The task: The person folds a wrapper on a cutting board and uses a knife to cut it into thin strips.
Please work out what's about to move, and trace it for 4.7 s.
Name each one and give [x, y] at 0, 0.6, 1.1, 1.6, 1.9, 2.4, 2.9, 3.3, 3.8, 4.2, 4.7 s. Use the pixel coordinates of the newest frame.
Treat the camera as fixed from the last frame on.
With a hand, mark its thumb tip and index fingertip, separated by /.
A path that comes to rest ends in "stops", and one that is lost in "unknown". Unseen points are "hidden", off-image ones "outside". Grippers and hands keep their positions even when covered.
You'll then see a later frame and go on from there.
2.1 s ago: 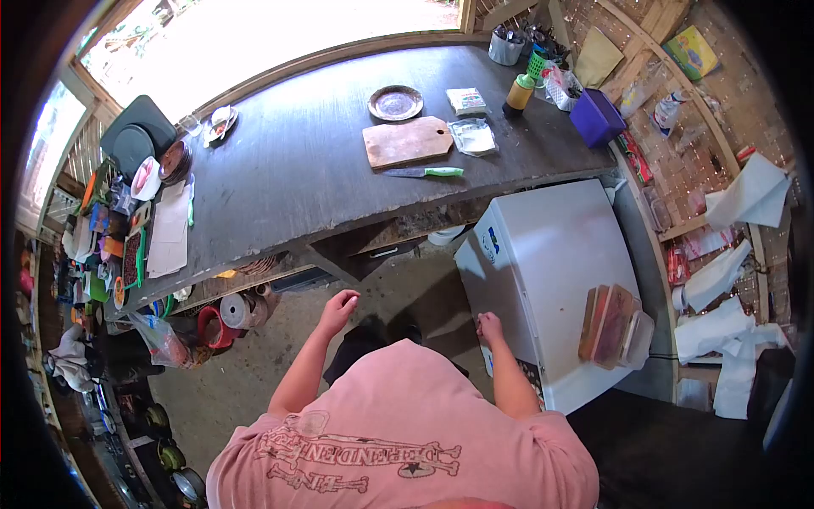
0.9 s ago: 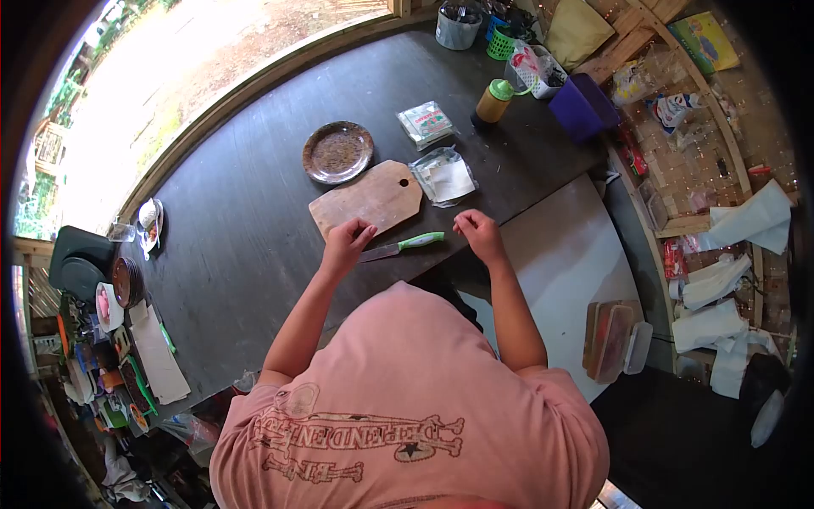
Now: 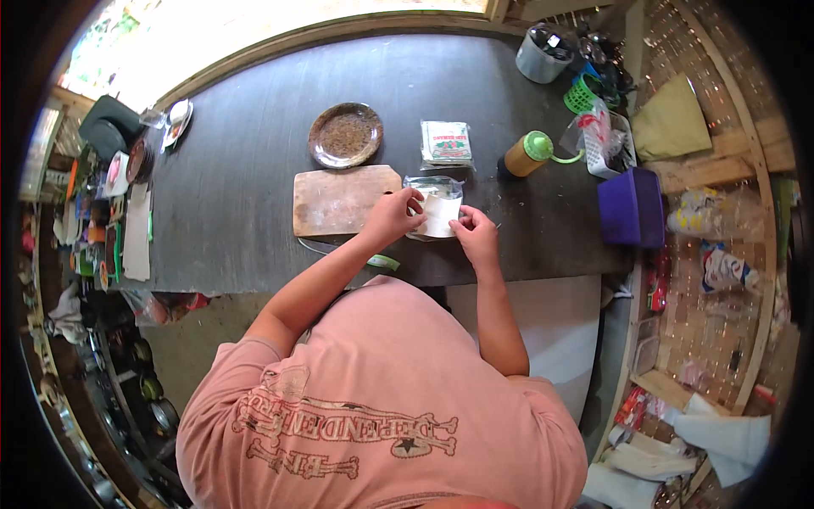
white wrapper sheet: [439, 216] [361, 216] [330, 220] [327, 216] stops
left hand: [423, 214]/[419, 196] [340, 212]/[343, 203] [307, 212]/[311, 208] [309, 203]/[313, 195] [306, 207]/[309, 201] [304, 209]/[305, 204] [311, 208]/[310, 201] [311, 206]/[309, 201] [315, 209]/[315, 203] [303, 213]/[308, 209] [315, 209]/[312, 203]
right hand: [449, 219]/[459, 205] [382, 217]/[384, 215] [343, 221]/[352, 208] [340, 205]/[340, 200] [326, 206]/[326, 198] [324, 202]/[324, 197] [325, 201]/[324, 195] [327, 201]/[325, 196] [331, 200]/[325, 199] [338, 202]/[330, 201] [329, 202]/[328, 197]

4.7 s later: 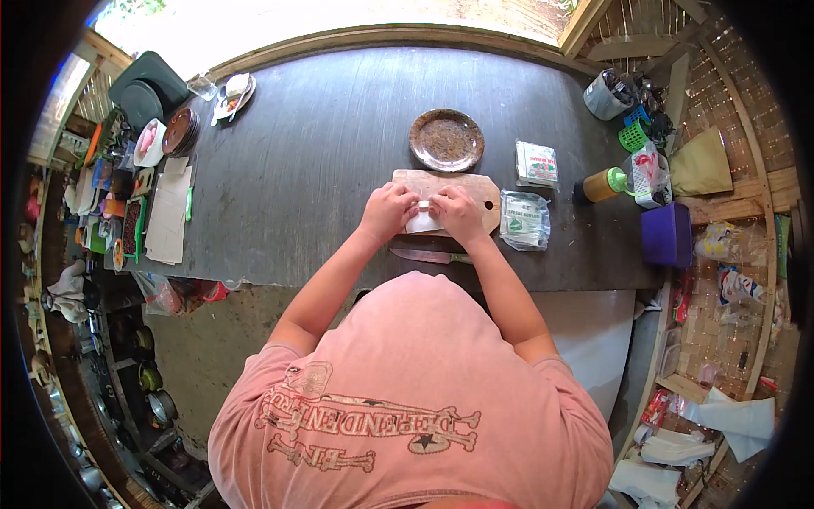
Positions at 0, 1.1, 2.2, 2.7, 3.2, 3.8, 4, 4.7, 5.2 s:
left hand: [417, 208]/[415, 201] [411, 205]/[415, 202] [417, 211]/[414, 207] [416, 216]/[412, 213] [417, 215]/[417, 209] [413, 223]/[413, 219] [416, 224]/[414, 219] [415, 223]/[413, 216] [409, 211]/[405, 204]
right hand: [432, 203]/[432, 197] [440, 202]/[435, 203] [431, 210]/[431, 208] [432, 214]/[432, 214] [432, 212]/[431, 209] [434, 220]/[432, 218] [432, 221]/[431, 220] [434, 221]/[431, 217] [435, 216]/[432, 213]

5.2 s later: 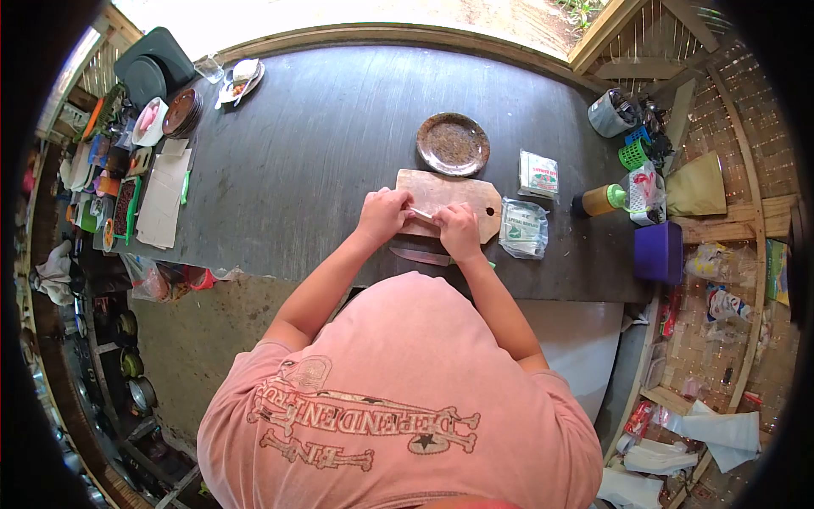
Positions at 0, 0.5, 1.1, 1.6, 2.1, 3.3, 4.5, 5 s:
green-handled knife: [436, 258] [438, 258] [456, 280] [440, 238] [433, 226] [431, 223] [456, 237] [465, 242]
right hand: [437, 218]/[434, 215] [461, 259]/[465, 247] [471, 313]/[476, 296] [434, 275]/[450, 251] [429, 266]/[439, 236] [429, 268]/[438, 234] [454, 274]/[467, 245] [469, 285]/[477, 255]

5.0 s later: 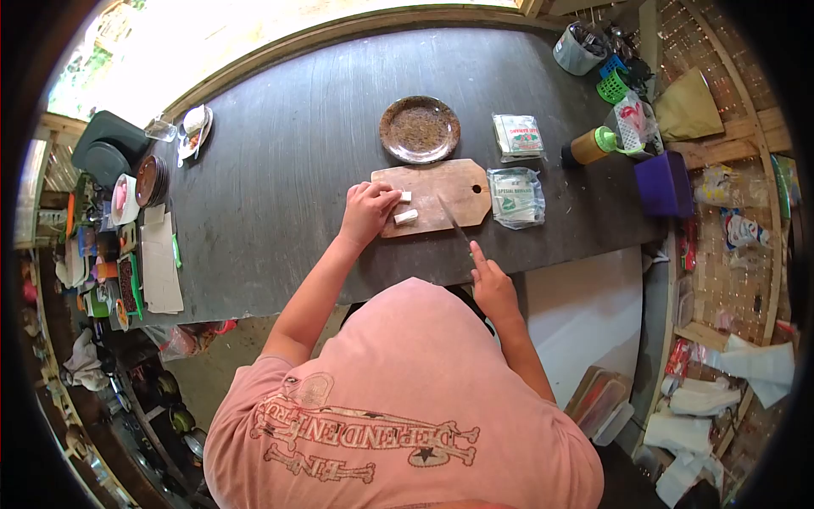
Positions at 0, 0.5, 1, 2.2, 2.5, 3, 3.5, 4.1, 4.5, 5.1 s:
white wrapper sheet: [402, 199] [428, 199] stops
green-handled knife: [458, 229] [466, 218] [460, 217] [453, 219] [453, 219] [452, 220] [446, 213] [453, 220] [453, 220] [447, 212]
left hand: [397, 199]/[398, 192] [426, 205]/[425, 199] stops
right hand: [474, 271]/[473, 240] [480, 252]/[481, 224] [478, 251]/[476, 223] [474, 255]/[467, 227] [473, 256]/[466, 228] [476, 257]/[465, 228] [466, 242]/[454, 214] [473, 254]/[467, 226] [473, 254]/[467, 227] [467, 242]/[456, 215]

